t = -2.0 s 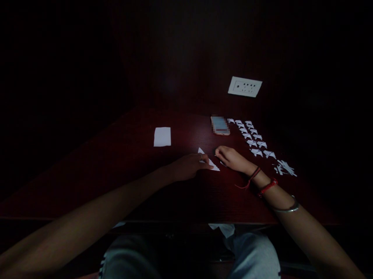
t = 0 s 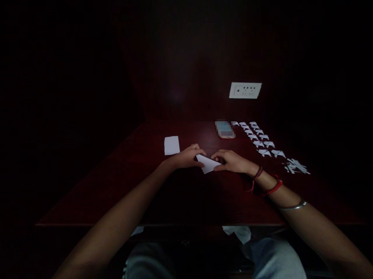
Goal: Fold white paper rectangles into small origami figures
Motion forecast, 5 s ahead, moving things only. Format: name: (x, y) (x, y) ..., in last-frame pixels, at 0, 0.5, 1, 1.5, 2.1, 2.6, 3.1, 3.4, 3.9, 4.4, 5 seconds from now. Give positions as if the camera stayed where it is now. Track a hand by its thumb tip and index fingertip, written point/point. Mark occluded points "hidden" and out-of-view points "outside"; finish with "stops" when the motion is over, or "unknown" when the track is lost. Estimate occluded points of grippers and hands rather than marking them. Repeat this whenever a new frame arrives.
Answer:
white folded origami paper: (208, 164) (213, 154) (209, 162) (210, 169) (209, 165) (211, 160) (202, 154) (214, 160) (216, 160) (229, 150) (221, 163)
left hand: (204, 165)/(207, 156) (207, 161)/(209, 160) (207, 159)/(208, 156) (207, 166)/(208, 159) (210, 154)/(211, 157) (209, 149)/(209, 152) (200, 144)/(201, 146) (213, 152)/(214, 153) (213, 155)/(214, 156) (193, 146)/(194, 148) (211, 166)/(217, 162)
right hand: (216, 171)/(211, 161) (223, 160)/(219, 159) (218, 161)/(215, 159) (215, 165)/(214, 163) (218, 158)/(216, 159) (220, 156)/(220, 157) (227, 149)/(226, 151) (218, 155)/(216, 154) (220, 152)/(218, 154) (235, 139)/(234, 142) (222, 155)/(221, 152)

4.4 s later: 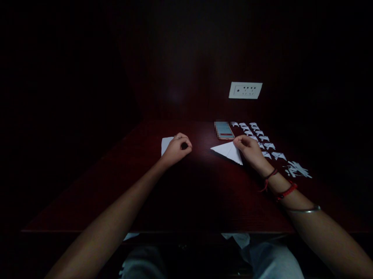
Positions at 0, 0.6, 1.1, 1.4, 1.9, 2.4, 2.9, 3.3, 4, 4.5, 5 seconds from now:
white folded origami paper: (229, 152) (220, 165) (216, 162) (215, 162) (218, 170) (218, 168) (217, 166) (216, 167) (213, 167) stops
left hand: (192, 147)/(192, 149) (210, 169)/(217, 164) (209, 165)/(214, 160) (208, 162)/(213, 159) (209, 162)/(212, 163) (214, 170)/(217, 165) (215, 172)/(216, 163) (212, 171)/(217, 167) (208, 168)/(213, 166) (207, 168)/(210, 167) (208, 167)/(215, 167)
right hand: (236, 141)/(234, 144) (221, 158)/(221, 154) (220, 168)/(216, 157) (222, 167)/(218, 158) (218, 166)/(216, 157) (223, 164)/(221, 162) (225, 159)/(222, 153) (224, 155)/(222, 151) (221, 161)/(218, 160) (222, 168)/(216, 171) unknown

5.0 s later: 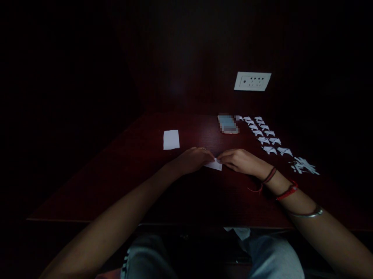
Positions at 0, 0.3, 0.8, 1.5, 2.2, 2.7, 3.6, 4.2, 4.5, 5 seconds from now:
white folded origami paper: (214, 164) (215, 165) (215, 165) (215, 165) (215, 162) (216, 163) (221, 162) (222, 163) (220, 161) (218, 162)
left hand: (211, 162)/(217, 162) (208, 162)/(216, 162) (204, 164)/(216, 162) (203, 165)/(216, 163) (208, 163)/(215, 162) (211, 162)/(215, 161) (213, 169)/(220, 167) (210, 166)/(219, 166) (210, 167)/(219, 164) (210, 172)/(222, 168)

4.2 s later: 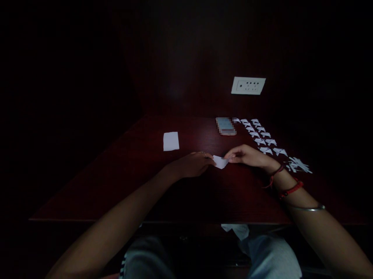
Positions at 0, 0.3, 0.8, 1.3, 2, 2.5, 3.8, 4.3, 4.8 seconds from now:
right hand: (229, 162)/(224, 160) (220, 157)/(220, 157) (219, 158)/(219, 154) (219, 156)/(219, 157) (218, 155)/(218, 157) (218, 157)/(218, 158) (221, 160)/(217, 149) (221, 163)/(215, 151) (223, 158)/(218, 148)

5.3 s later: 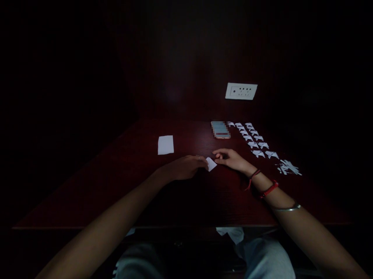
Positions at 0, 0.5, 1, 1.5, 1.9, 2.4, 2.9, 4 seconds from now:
white folded origami paper: (211, 164) (207, 162) (208, 165) (209, 164) (210, 163) (208, 156) (210, 158) (208, 163)
left hand: (197, 167)/(210, 170) (205, 167)/(205, 160) (193, 164)/(204, 169) (202, 169)/(206, 165) (199, 164)/(201, 162) (192, 156)/(201, 144) (199, 164)/(205, 158) (203, 164)/(206, 148)
right hand: (216, 161)/(212, 154) (213, 166)/(212, 161) (224, 164)/(214, 169) (218, 171)/(211, 166) (219, 165)/(212, 161) (224, 157)/(217, 150) (221, 159)/(213, 150) (219, 159)/(218, 146)

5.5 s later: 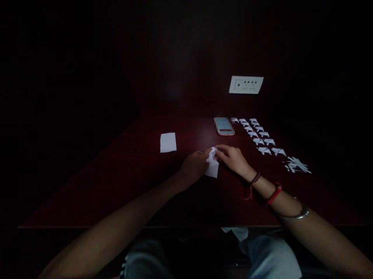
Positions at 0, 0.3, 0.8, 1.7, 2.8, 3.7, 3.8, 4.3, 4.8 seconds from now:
left hand: (208, 163)/(214, 150) (209, 161)/(213, 157) (211, 158)/(210, 149) (208, 156)/(206, 153) (208, 155)/(207, 155) (210, 151)/(212, 151) (211, 150)/(213, 150) stops
right hand: (218, 152)/(214, 148) (220, 154)/(215, 153) (219, 157)/(216, 157) (217, 158)/(213, 158) (215, 161)/(211, 161) (219, 152)/(215, 147) stops

